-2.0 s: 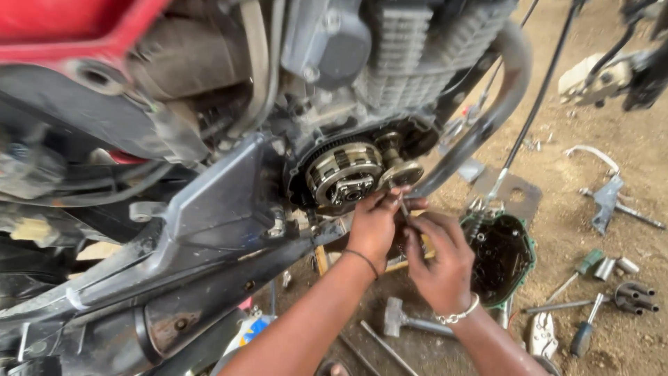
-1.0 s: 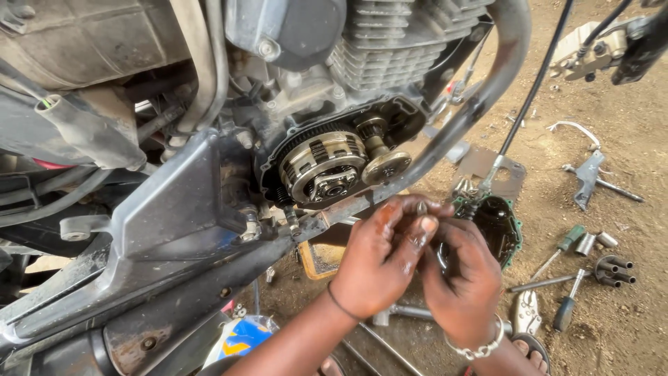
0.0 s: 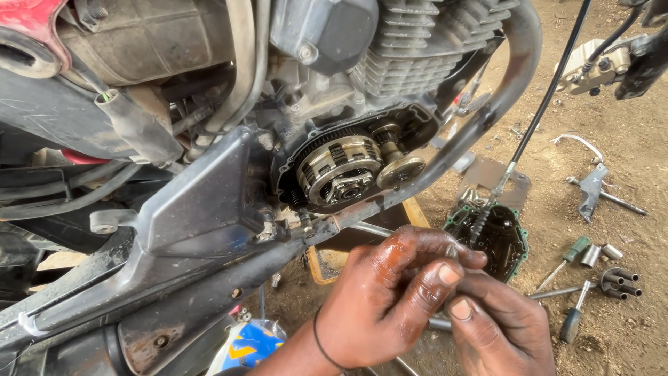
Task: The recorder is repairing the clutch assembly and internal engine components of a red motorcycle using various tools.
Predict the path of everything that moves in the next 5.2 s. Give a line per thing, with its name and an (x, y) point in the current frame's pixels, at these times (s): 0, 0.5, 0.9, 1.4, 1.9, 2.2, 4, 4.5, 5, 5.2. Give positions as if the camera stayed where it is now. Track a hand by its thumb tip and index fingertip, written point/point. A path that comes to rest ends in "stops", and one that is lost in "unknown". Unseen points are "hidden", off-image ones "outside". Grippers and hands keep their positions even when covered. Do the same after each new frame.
short steel punch bit: (451, 257) (475, 258) (465, 257) (466, 257) (465, 274) hidden hidden hidden hidden hidden
left hand: (450, 270)/(456, 249) (481, 275)/(476, 254) (471, 274)/(463, 252) (468, 273)/(468, 251) (471, 293)/(470, 270) (489, 301)/(496, 299) unknown
right hand: (466, 306)/(445, 279) (487, 306)/(470, 275) (482, 297)/(463, 266) (480, 301)/(464, 267) (480, 317)/(466, 283) (516, 314)/(489, 286) unknown

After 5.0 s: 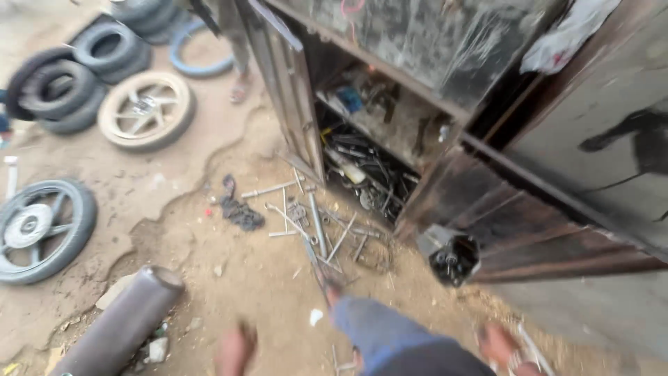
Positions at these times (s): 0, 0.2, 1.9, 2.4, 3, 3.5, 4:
short steel punch bit: hidden (457, 307) hidden outside outside outside outside
left hand: (256, 320)/(248, 319) (267, 236)/(263, 229) unknown
right hand: (474, 326)/(480, 322) (457, 310)/(456, 305) (411, 298)/(429, 300) outside outside outside outside

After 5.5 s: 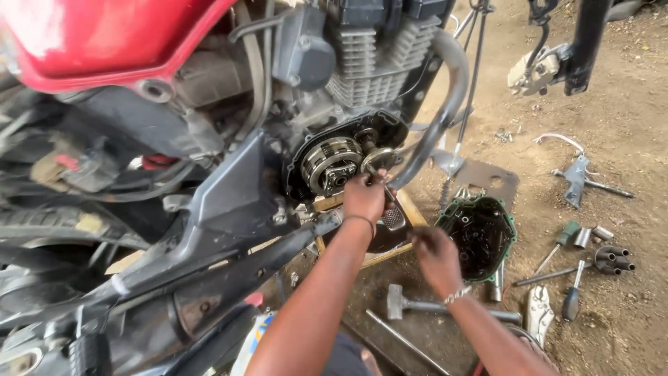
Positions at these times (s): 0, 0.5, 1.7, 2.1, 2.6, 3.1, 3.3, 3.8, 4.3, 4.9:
short steel punch bit: (389, 192) (386, 174) (390, 171) (390, 173) (393, 170) (397, 174) (397, 175) (397, 178) (404, 184) (407, 181)
steel-handled hammer: (433, 307) (441, 288) (491, 283) (486, 207) (478, 189) (482, 199) (492, 241) (504, 243) (507, 245) (515, 250)
left hand: (384, 168)/(386, 176) (385, 163)/(394, 164) (381, 156)/(397, 163) (383, 158)/(396, 166) (388, 154)/(399, 164) (392, 158)/(401, 166) (391, 158)/(401, 168) (391, 159)/(400, 169) (397, 163)/(405, 172) (401, 162)/(410, 171)
right hand: (416, 238)/(416, 226) (419, 273)/(418, 260) (490, 291)/(488, 276) (493, 211)/(501, 193) (491, 188)/(498, 181) (495, 201)/(493, 195) (489, 224)/(485, 221) (493, 222)/(485, 219) (483, 230)/(484, 225) (493, 224)/(490, 219)

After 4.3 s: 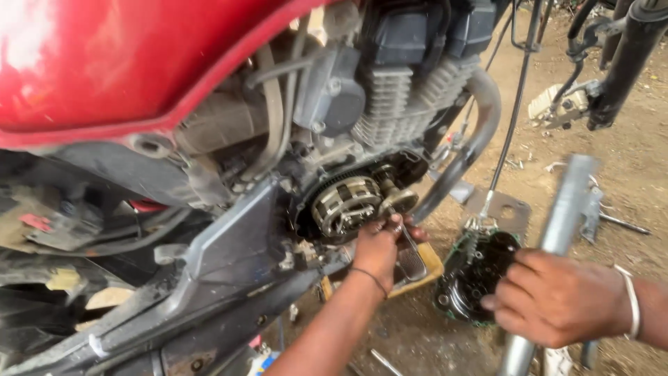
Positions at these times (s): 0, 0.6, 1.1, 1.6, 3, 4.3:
short steel punch bit: (408, 236) (411, 232) (408, 232) (408, 233) (401, 231) (420, 195)
steel-handled hammer: (534, 303) (543, 308) (528, 258) (510, 235) (510, 227) (468, 303)
left hand: (398, 214)/(408, 223) (402, 212)/(413, 221) (400, 211)/(410, 221) (397, 208)/(408, 219) (393, 214)/(400, 219) (417, 185)/(421, 183)
right hand: (502, 284)/(502, 278) (512, 276)/(508, 271) (512, 241)/(500, 238) (503, 234)/(502, 232) (497, 211)/(498, 210) (476, 353)/(472, 345)

